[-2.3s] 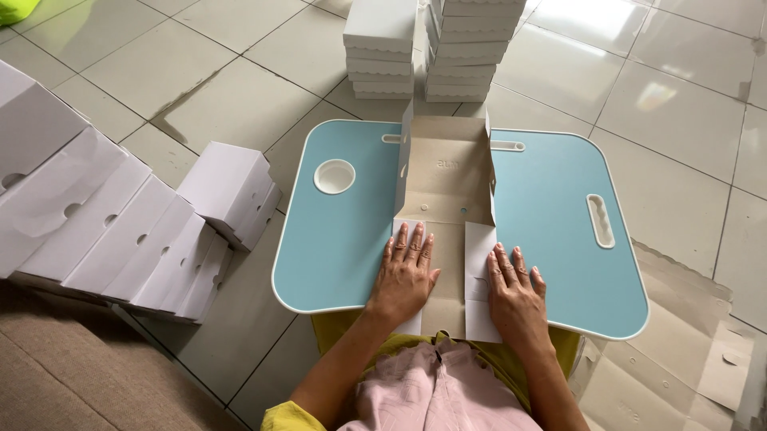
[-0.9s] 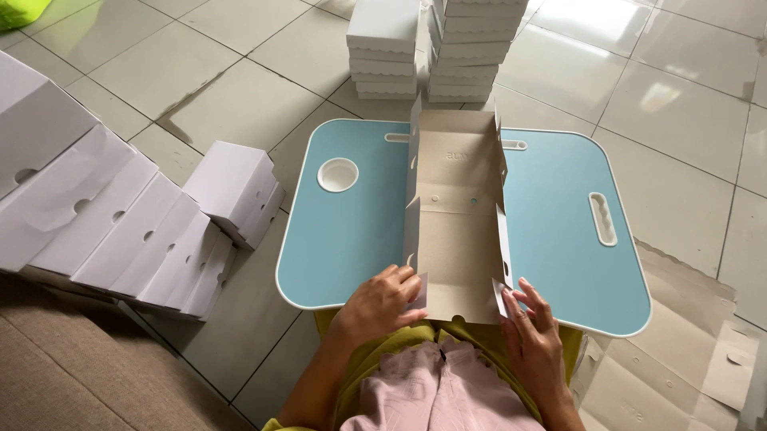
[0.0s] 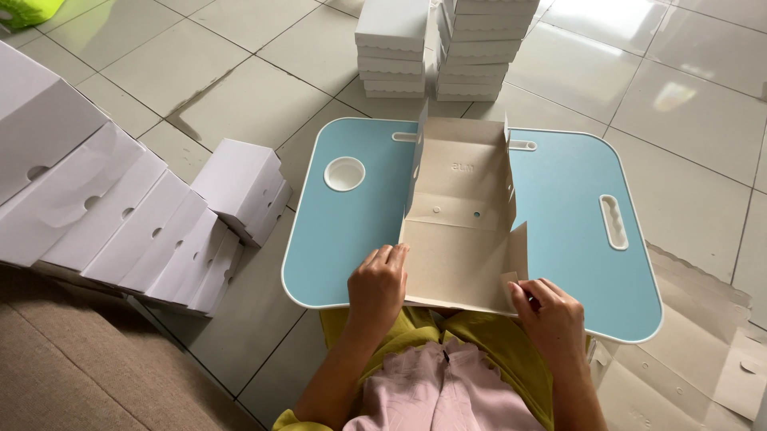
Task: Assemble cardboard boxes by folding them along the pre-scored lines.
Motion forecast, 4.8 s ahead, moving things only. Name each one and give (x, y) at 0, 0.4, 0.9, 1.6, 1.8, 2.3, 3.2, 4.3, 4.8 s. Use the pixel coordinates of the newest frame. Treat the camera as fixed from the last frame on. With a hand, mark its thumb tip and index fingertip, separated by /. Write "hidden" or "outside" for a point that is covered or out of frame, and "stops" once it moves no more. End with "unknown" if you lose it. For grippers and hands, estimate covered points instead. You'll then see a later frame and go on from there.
white cardboard box with brown interior: (461, 218) (452, 215) (444, 210) (443, 209) (443, 209) (445, 211) (464, 214) (481, 208) (483, 208)
left hand: (395, 266)/(403, 247) (496, 316)/(491, 312) (482, 301)/(482, 281) (475, 301)/(475, 280) (473, 302)/(477, 282) (477, 298)/(479, 286) (408, 254)/(415, 232) (430, 281)/(435, 271) (436, 284)/(439, 270)
right hand: (514, 286)/(519, 300) (497, 287)/(498, 298) (501, 292)/(495, 283) (490, 297)/(492, 281) (488, 293)/(500, 269) (495, 292)/(499, 279) (536, 283)/(529, 277) (451, 287)/(453, 280) (458, 287)/(455, 275)

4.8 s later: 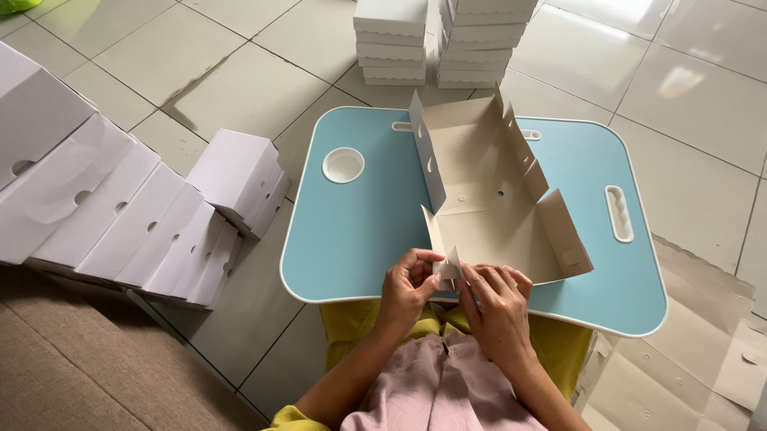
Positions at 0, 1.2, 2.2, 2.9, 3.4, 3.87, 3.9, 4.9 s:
white cardboard box with brown interior: (489, 199) (485, 200) (478, 191) (464, 187) stops
left hand: (440, 277)/(444, 263) (443, 267)/(440, 259) (556, 179)/(559, 158) (501, 157)/(510, 155) (518, 143)/(503, 159) (526, 176)/(514, 181) (523, 177)/(513, 182) (495, 187)/(506, 182)
right hand: (463, 281)/(460, 268) (441, 294)/(438, 272) (543, 220)/(539, 221) (532, 213)/(528, 198) (536, 212)/(529, 200) (537, 213)/(527, 208) (538, 214)/(527, 209) (545, 180)/(545, 144)

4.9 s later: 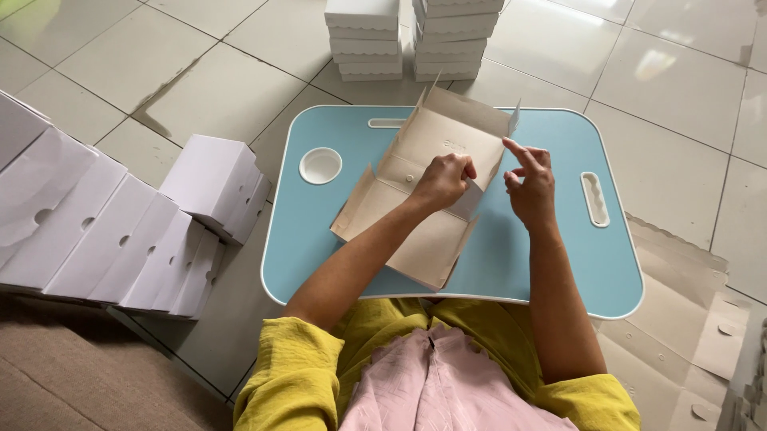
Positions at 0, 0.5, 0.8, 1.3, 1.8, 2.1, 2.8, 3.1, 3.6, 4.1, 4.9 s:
white cardboard box with brown interior: (429, 183) (433, 184) (429, 224) (429, 188) (435, 187) (438, 186) (442, 192) (446, 194) (448, 193) (447, 189) (438, 194)
left hand: (463, 184)/(473, 179) (432, 211)/(447, 214) (392, 229)/(383, 241) (330, 220)/(329, 219) (392, 275)/(398, 277) (398, 316)/(408, 274) (408, 304)/(403, 273) (401, 278)/(398, 263) (377, 240)/(372, 236) (372, 230)/(372, 210) (472, 291)/(476, 265)
right hand: (511, 175)/(508, 140) (489, 248)/(490, 251) (524, 275)/(508, 261) (488, 300)/(495, 258) (461, 315)/(462, 282) (478, 312)/(469, 279) (487, 297)/(485, 285) (492, 282)/(491, 280) (497, 268)/(497, 273) (494, 260)/(494, 267) (486, 267)/(479, 278)

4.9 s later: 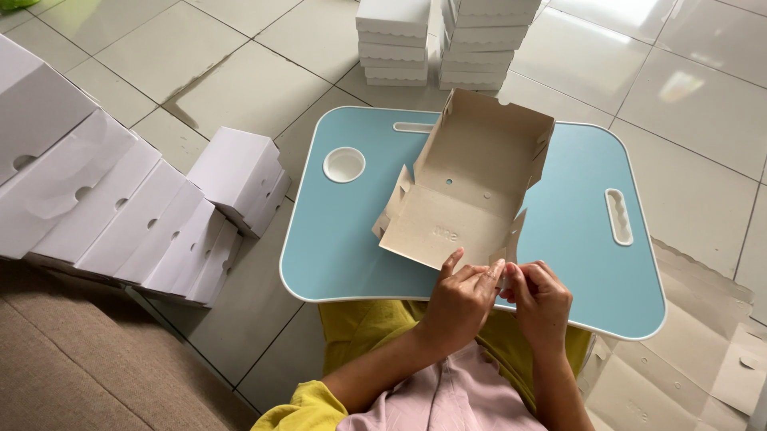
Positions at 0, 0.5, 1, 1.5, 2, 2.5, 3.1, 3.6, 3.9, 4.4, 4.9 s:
white cardboard box with brown interior: (469, 192) (466, 190) (464, 190) (465, 192) (465, 191) (466, 191) (488, 198) (497, 194) (498, 196) (495, 198) (489, 202)
left hand: (497, 288)/(504, 262) (493, 286)/(498, 267) (495, 285)/(502, 269) (499, 289)/(502, 277) (500, 287)/(503, 271) (504, 294)/(516, 280) (429, 254)/(436, 227) (439, 267)/(445, 262) (450, 268)/(455, 265) (452, 269)/(437, 238) (440, 262)/(437, 247)
right hand: (513, 266)/(505, 277) (517, 274)/(525, 253) (513, 271)/(533, 244) (507, 270)/(533, 242) (515, 267)/(520, 257) (521, 266)/(510, 270) (570, 264)/(570, 253) (461, 277)/(456, 250) (467, 275)/(466, 259) (461, 276)/(459, 260) (451, 278)/(445, 263)

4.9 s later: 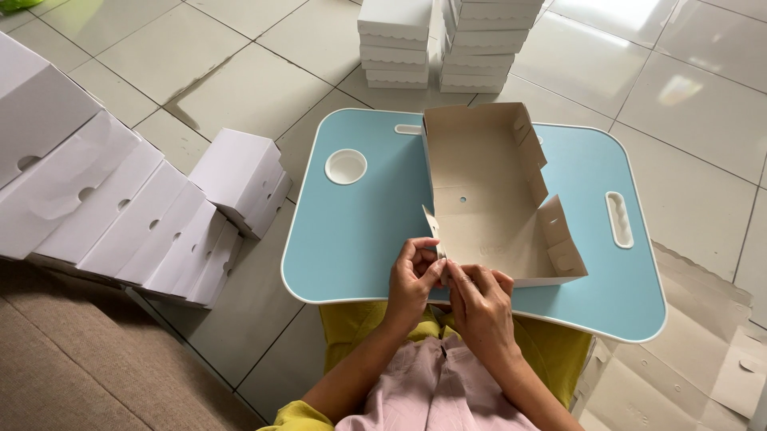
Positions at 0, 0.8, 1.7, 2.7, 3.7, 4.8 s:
white cardboard box with brown interior: (491, 201) (472, 204) (472, 202) (471, 193) (467, 193) (485, 201)
left hand: (442, 260)/(439, 246) (406, 245)/(412, 237) (541, 199)/(528, 176) (521, 221)/(529, 210) (511, 232)/(509, 224) (421, 210)/(402, 171)
right hand: (454, 276)/(447, 261) (544, 239)/(544, 224) (516, 236)/(524, 224) (534, 225)/(538, 215) (527, 225)/(530, 213) (546, 220)/(547, 211)

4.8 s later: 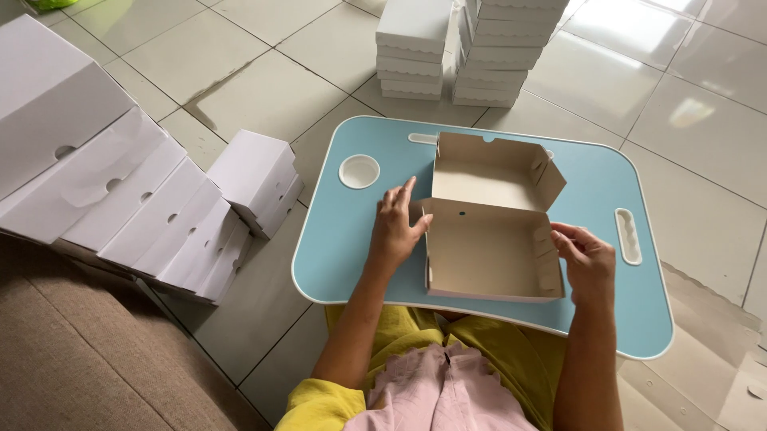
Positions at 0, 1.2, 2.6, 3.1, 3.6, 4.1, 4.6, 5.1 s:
left hand: (427, 219)/(410, 179) (438, 245)/(415, 200) (455, 243)/(449, 232) (457, 240)/(451, 226) (454, 238)/(443, 234) (448, 231)/(439, 223) (453, 232)/(442, 230) (453, 229)/(443, 234)
right hand: (552, 234)/(553, 225) (444, 198)/(435, 207) (480, 245)/(475, 220) (476, 242)/(475, 222) (469, 247)/(463, 231) (471, 248)/(462, 231) (472, 248)/(464, 235) (455, 257)/(445, 247)

